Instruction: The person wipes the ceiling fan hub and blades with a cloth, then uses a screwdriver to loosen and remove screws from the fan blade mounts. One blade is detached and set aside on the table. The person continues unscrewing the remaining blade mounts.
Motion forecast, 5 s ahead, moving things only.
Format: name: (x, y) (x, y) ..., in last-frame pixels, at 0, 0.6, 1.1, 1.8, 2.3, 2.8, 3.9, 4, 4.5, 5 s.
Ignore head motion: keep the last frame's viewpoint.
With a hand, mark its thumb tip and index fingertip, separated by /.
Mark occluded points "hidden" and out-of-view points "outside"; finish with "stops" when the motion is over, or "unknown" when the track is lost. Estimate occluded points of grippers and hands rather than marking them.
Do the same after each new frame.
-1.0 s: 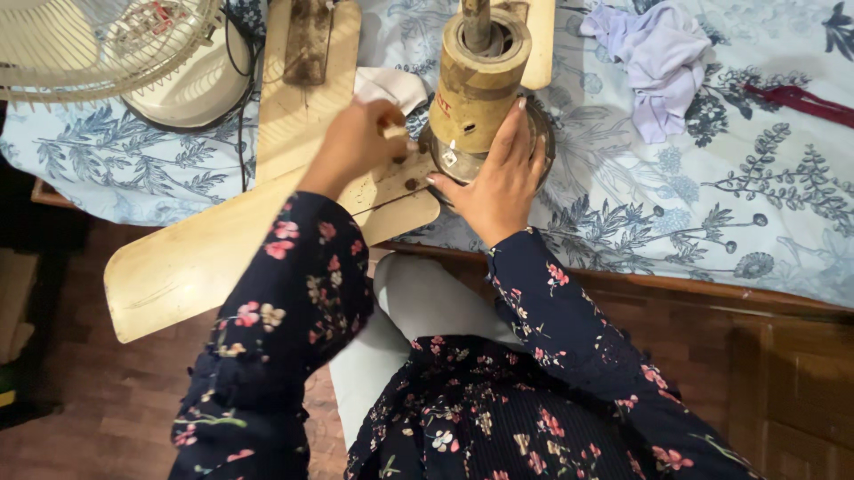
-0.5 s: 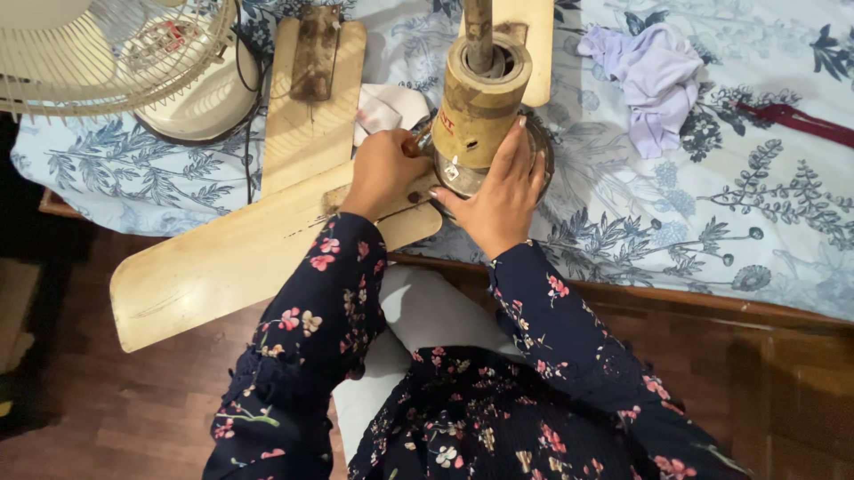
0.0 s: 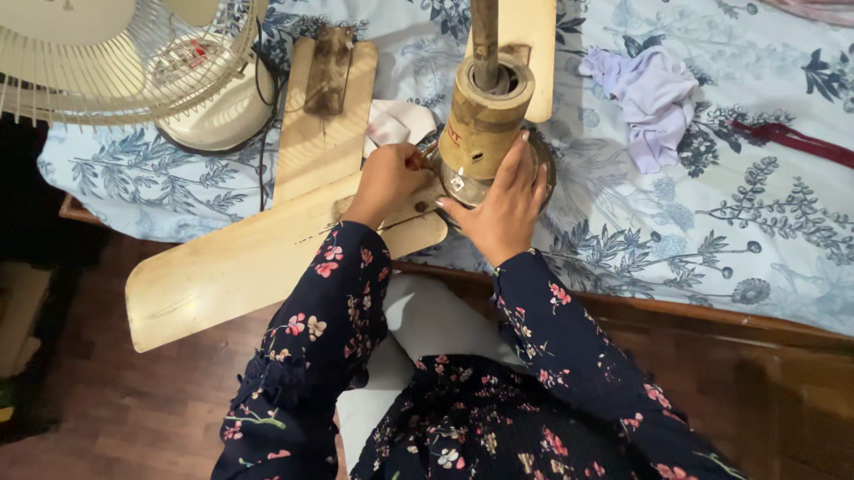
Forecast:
small red-handled screwdriver: (420, 160) (421, 161) (415, 163) (412, 126) (380, 147) (416, 183) hidden hidden hidden (432, 190)
left hand: (429, 178)/(415, 169) (432, 179)/(418, 170) (432, 180)/(427, 160) (418, 138)/(408, 137) (388, 156)/(389, 137) (398, 180)/(407, 178) (423, 175)/(422, 169) (418, 179)/(411, 175) (420, 177)/(424, 170) (417, 179)/(413, 173)
right hand: (441, 201)/(524, 136) (441, 203)/(526, 138) (440, 202)/(526, 138) (440, 201)/(527, 138) (465, 186)/(528, 140) (463, 182)/(524, 140) (461, 182)/(521, 137) (461, 183)/(521, 138) (426, 210)/(523, 136) (431, 207)/(522, 135)

